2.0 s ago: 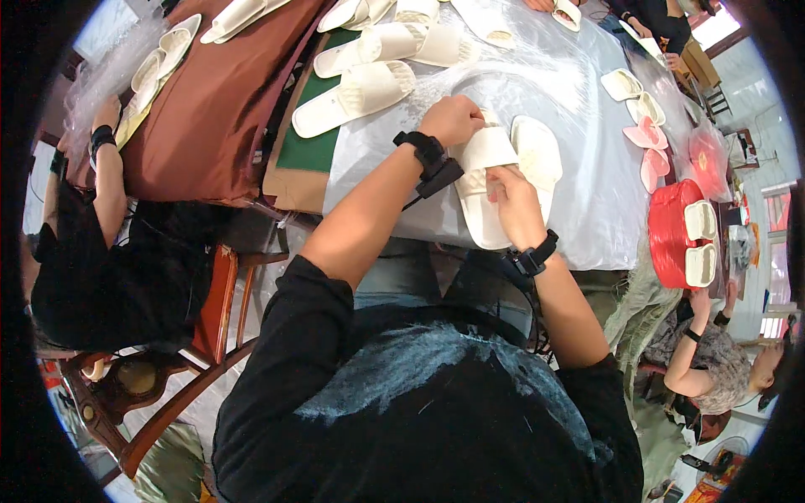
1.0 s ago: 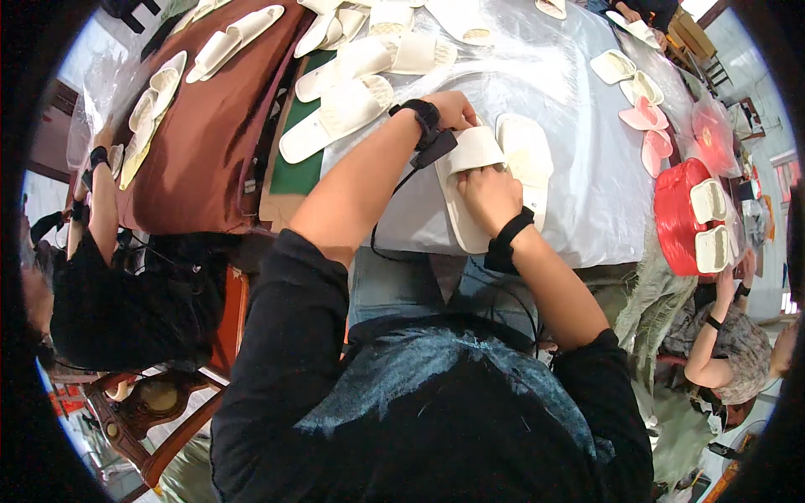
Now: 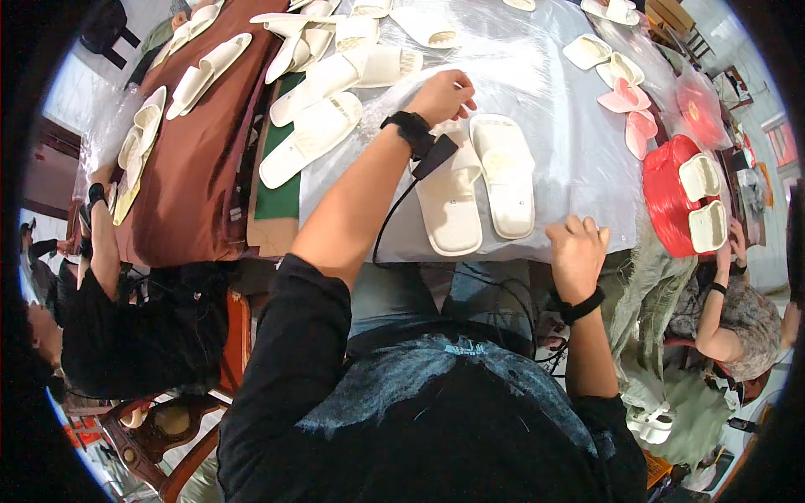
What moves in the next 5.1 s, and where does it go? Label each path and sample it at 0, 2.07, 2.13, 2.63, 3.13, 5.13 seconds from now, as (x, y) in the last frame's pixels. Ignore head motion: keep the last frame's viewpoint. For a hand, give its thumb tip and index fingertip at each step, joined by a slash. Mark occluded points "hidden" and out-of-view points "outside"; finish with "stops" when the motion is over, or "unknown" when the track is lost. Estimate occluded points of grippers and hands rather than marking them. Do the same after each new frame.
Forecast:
bundle of clear plastic bags: (107, 128) (107, 128) (107, 128) (107, 128) (328, 66) hidden
thin clear plastic tie: (472, 111) (477, 126) (482, 121) (462, 124) hidden hidden
left hand: (473, 89)/(471, 93) (482, 110)/(482, 114) (480, 105)/(481, 108) (453, 119)/(455, 120) (421, 151)/(420, 145) (500, 159)/(507, 148)
right hand: (558, 236)/(555, 235) (520, 183)/(518, 179) (532, 162)/(531, 156) (472, 123)/(474, 125) (574, 236)/(583, 214) unknown

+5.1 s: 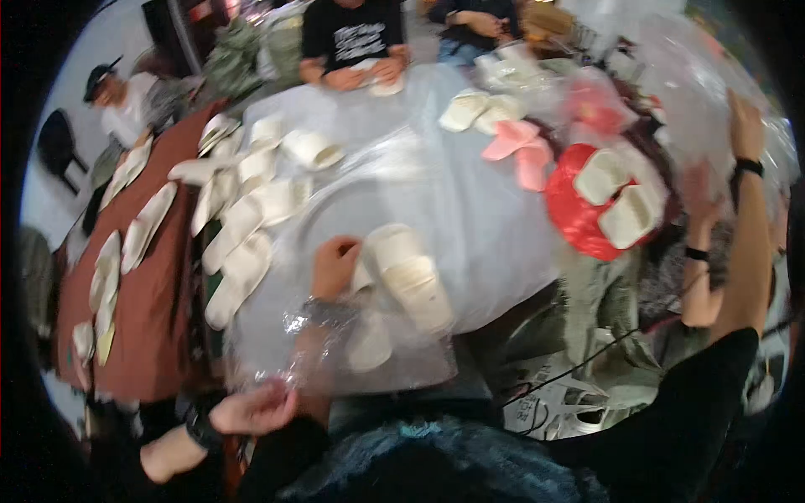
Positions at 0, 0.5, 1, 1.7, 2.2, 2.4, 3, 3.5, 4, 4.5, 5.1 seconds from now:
bundle of clear plastic bags: (711, 113) hidden hidden (644, 150) stops
single clear plastic bag: (358, 346) (358, 346) (358, 346) (299, 333) (521, 171) (629, 129) (660, 164) hidden hidden hidden hidden
thin clear plastic tie: hidden hidden hidden hidden hidden hidden hidden (361, 235) (364, 236) (373, 232) (345, 218)
left hand: (401, 246)/(404, 233) (357, 244)/(356, 239) (375, 232)/(374, 228) (350, 245)/(351, 239) (346, 243)/(348, 240) (351, 243)/(352, 239) (345, 247)/(346, 245) (357, 239)/(356, 236) (358, 241)/(359, 237) (361, 242)/(363, 236) (339, 228)/(342, 226)

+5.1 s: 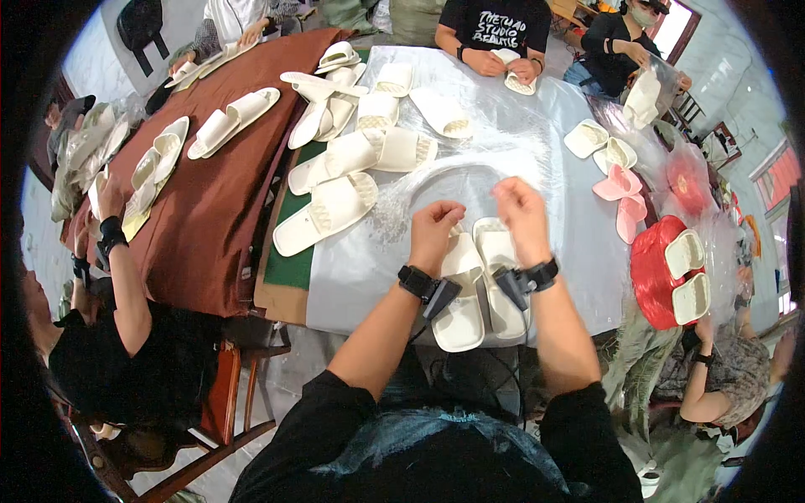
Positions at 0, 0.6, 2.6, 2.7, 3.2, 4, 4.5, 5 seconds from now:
thin clear plastic tie: (473, 205) (467, 220) (460, 224) (460, 224) (462, 223) (474, 226) (472, 221) (473, 218)
left hand: (461, 212)/(463, 211) (461, 217)/(461, 214) (453, 220)/(458, 222) (452, 220)/(456, 223) (456, 221)/(462, 223) (471, 222)/(475, 225) (468, 219)/(470, 219) (468, 218)/(471, 220)
right hand: (499, 194)/(494, 196) (474, 220)/(474, 222) (466, 226)/(465, 228) (466, 226)/(465, 228) (465, 225)/(466, 228) (478, 225)/(480, 232) (475, 223)/(474, 228) (478, 220)/(476, 225)

